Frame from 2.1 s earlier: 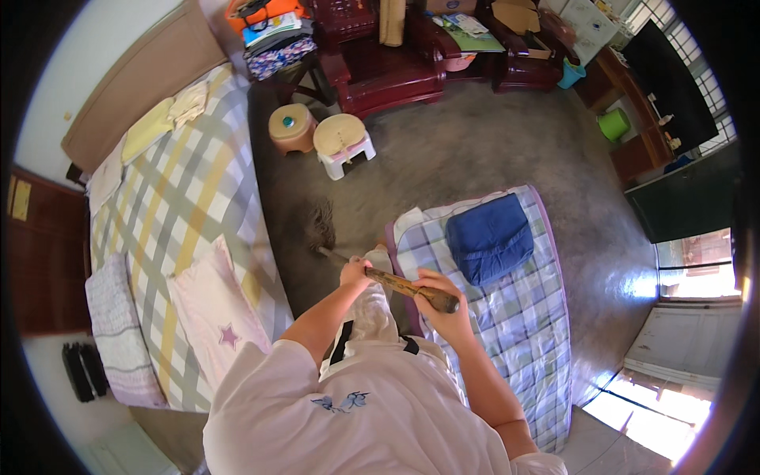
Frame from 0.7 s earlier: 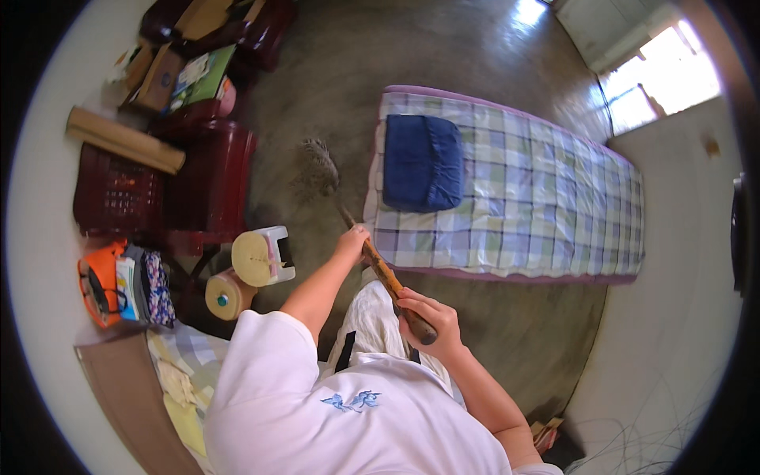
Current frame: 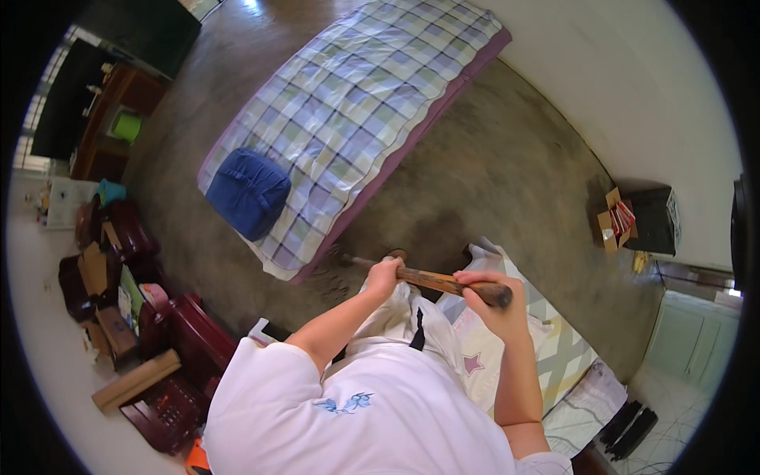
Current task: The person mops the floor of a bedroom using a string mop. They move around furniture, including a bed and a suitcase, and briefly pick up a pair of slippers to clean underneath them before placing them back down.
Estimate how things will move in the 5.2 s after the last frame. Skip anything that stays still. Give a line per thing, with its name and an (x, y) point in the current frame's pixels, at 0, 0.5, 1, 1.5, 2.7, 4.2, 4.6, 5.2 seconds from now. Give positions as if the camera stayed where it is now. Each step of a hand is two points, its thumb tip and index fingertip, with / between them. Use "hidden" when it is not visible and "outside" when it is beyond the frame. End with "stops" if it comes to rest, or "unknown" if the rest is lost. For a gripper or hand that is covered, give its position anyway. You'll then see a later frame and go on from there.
string mop with wooden handle: (406, 273) (467, 177) (477, 177) (418, 296) (240, 330) (177, 300) (161, 286) (162, 244)
left hand: (401, 276)/(400, 268) (467, 210)/(469, 208) (466, 213)/(472, 205) (437, 313)/(439, 307) (270, 324)/(271, 317) (202, 289)/(206, 292) (183, 275)/(183, 284) (192, 236)/(191, 234)
right hand: (468, 291)/(465, 280) (506, 270)/(514, 260) (478, 271)/(487, 260) (472, 398)/(475, 393) (280, 379)/(277, 371) (188, 315)/(189, 300) (179, 288)/(170, 281) (171, 217)/(165, 220)

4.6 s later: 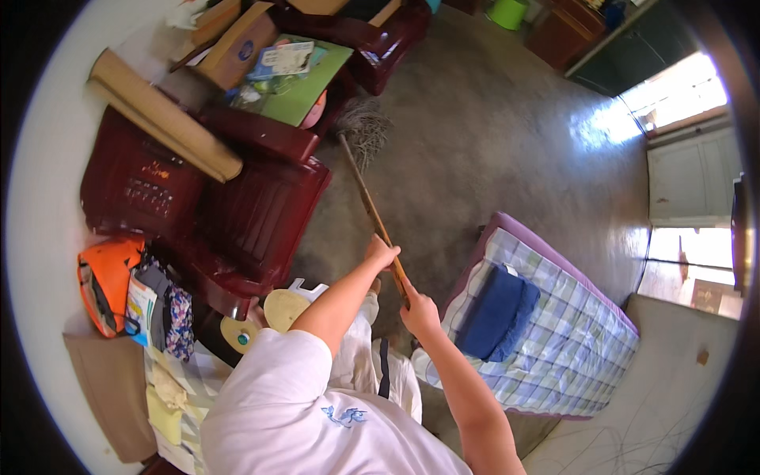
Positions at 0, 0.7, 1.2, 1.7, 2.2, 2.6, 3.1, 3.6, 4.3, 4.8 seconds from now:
string mop with wooden handle: (370, 208) (457, 243) (433, 160) (457, 112) (515, 83) (547, 66) (561, 52) (534, 26) (597, 72) (639, 136)
left hand: (398, 249)/(375, 234) (463, 282)/(466, 281) (430, 189)/(430, 190) (461, 152)/(463, 145) (515, 114)/(514, 115) (548, 93)/(544, 94) (559, 81)/(559, 82) (532, 50)/(531, 51) (591, 96)/(588, 96) (627, 159)/(627, 159)
right hand: (406, 308)/(406, 276) (522, 341)/(516, 318) (495, 221)/(484, 204) (539, 146)/(527, 136) (588, 105)/(576, 99) (604, 104)/(597, 96) (597, 84)/(594, 76) (578, 55)/(571, 46) (636, 111)/(631, 100) (656, 161)/(657, 156)

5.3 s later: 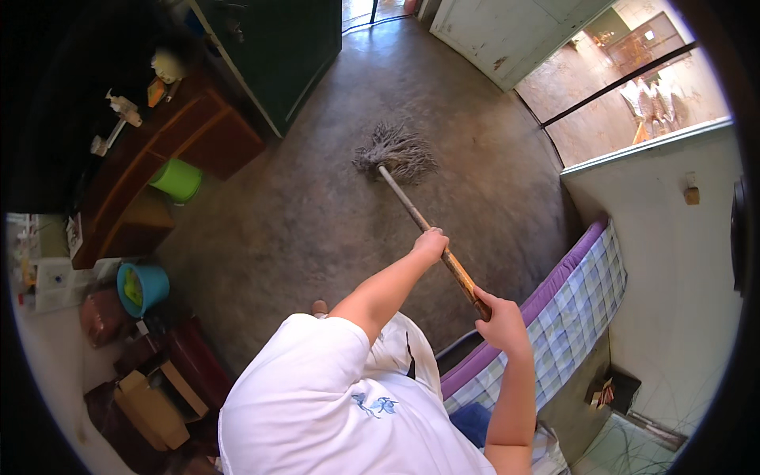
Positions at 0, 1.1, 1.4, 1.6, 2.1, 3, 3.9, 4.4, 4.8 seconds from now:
string mop with wooden handle: (419, 220) (325, 348) (411, 340) (455, 342) (402, 393) (362, 408) (524, 257) (564, 208) (574, 249)
left hand: (437, 253)/(440, 249) (359, 342)/(359, 341) (447, 343)/(447, 343) (471, 356)/(473, 354) (417, 391)/(420, 386) (353, 393)/(353, 389) (515, 275)/(514, 276) (548, 239)/(547, 239) (549, 284)/(547, 283)
right hand: (482, 321)/(477, 288) (431, 396)/(408, 385) (510, 414)/(497, 398) (508, 434)/(502, 414) (434, 474)/(430, 460) (412, 430)/(400, 423) (570, 328)/(570, 313) (580, 281)/(584, 269) (575, 319)/(579, 313)

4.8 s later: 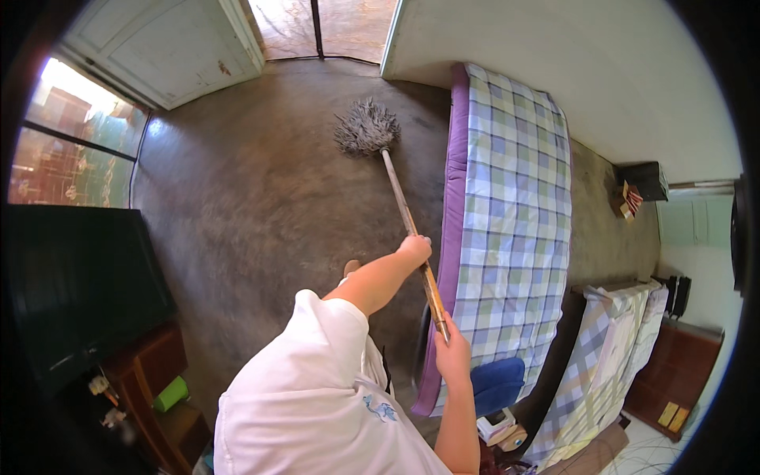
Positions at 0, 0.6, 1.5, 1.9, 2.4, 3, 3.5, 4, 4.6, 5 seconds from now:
string mop with wooden handle: (404, 209) (421, 307) (298, 83) (286, 92) (252, 207) (187, 193) (136, 167) (154, 153) (286, 120) (343, 105)
left hand: (419, 257)/(419, 255) (425, 347)/(428, 344) (310, 116)/(313, 116) (303, 127)/(305, 125) (289, 244)/(292, 237) (222, 214)/(223, 206) (161, 177)/(162, 172) (187, 169)/(187, 161) (338, 169)/(338, 159) (364, 162)/(368, 158)
right hand: (438, 333)/(448, 313) (420, 433)/(443, 410) (290, 145)/(307, 130) (282, 163)/(295, 141) (302, 305)/(304, 274) (223, 243)/(228, 223) (155, 184)/(152, 172) (183, 163)/(172, 155) (355, 168)/(336, 139) (353, 176)/(367, 153)

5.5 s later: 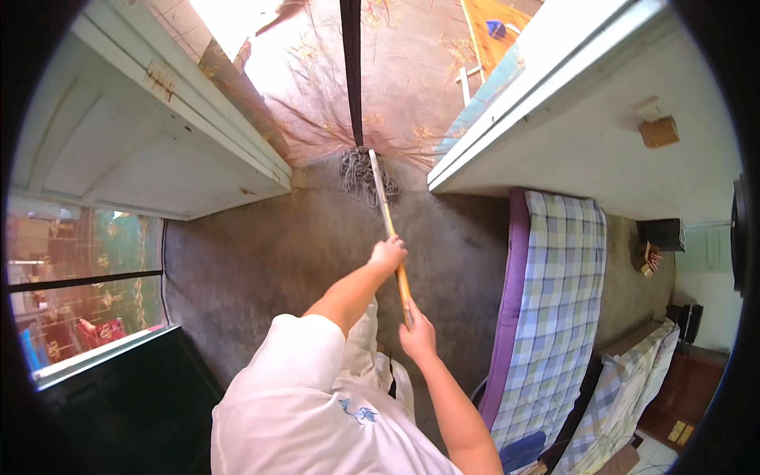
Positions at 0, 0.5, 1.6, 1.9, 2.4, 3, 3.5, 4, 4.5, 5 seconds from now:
string mop with wooden handle: (389, 228) (359, 192) (263, 363) (217, 382) (211, 397) (265, 456) outside outside outside outside
door with dark green and pale green faces: (131, 404) (131, 404) (131, 404) (131, 404) (131, 404) (131, 404) (131, 404) (92, 413) (96, 409) (102, 400)
left hand: (398, 260)/(398, 258) (376, 223)/(375, 222) (306, 356)/(307, 352) (252, 369)/(253, 365) (244, 373)/(237, 369) (279, 422)/(273, 423) (240, 466)/(242, 468) outside outside (237, 470)/(229, 471)
right hand: (404, 326)/(410, 298) (399, 288)/(404, 258) (343, 403)/(323, 384) (263, 408)/(249, 392) (231, 416)/(218, 406) (252, 451)/(247, 450) outside outside outside outside/(183, 471)

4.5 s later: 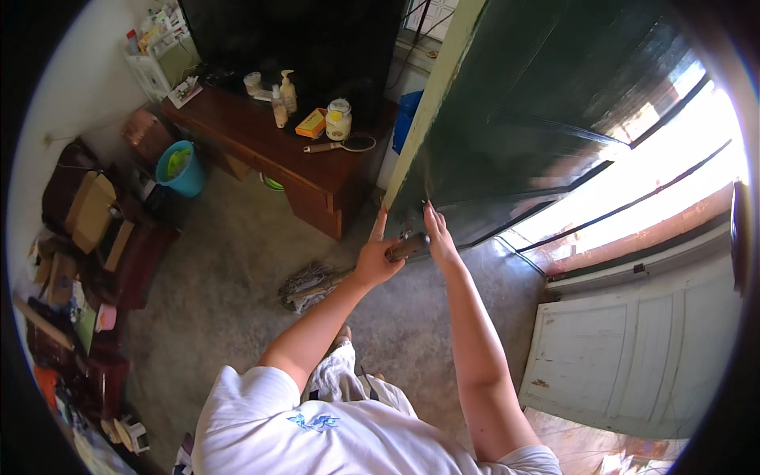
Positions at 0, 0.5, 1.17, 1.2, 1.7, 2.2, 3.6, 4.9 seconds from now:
string mop with wooden handle: (348, 273) (371, 357) (376, 360) (376, 359) (381, 337) (406, 280) (390, 335) (381, 291)
door with dark green and pale green faces: (528, 119) (561, 191) (613, 290) (615, 290) (579, 297) stops
left hand: (399, 258)/(400, 248) (421, 361)/(428, 354) (421, 373)/(421, 365) (420, 374)/(420, 365) (383, 342)/(380, 334) (399, 296)/(397, 292) (361, 347)/(361, 349) (358, 301)/(358, 303)
right hand: (424, 214)/(425, 203) (458, 338)/(492, 314) (548, 388)/(562, 382) (552, 389)/(565, 383) (444, 356)/(449, 344) (487, 276)/(486, 273) (301, 375)/(322, 380) (301, 338)/(326, 331)

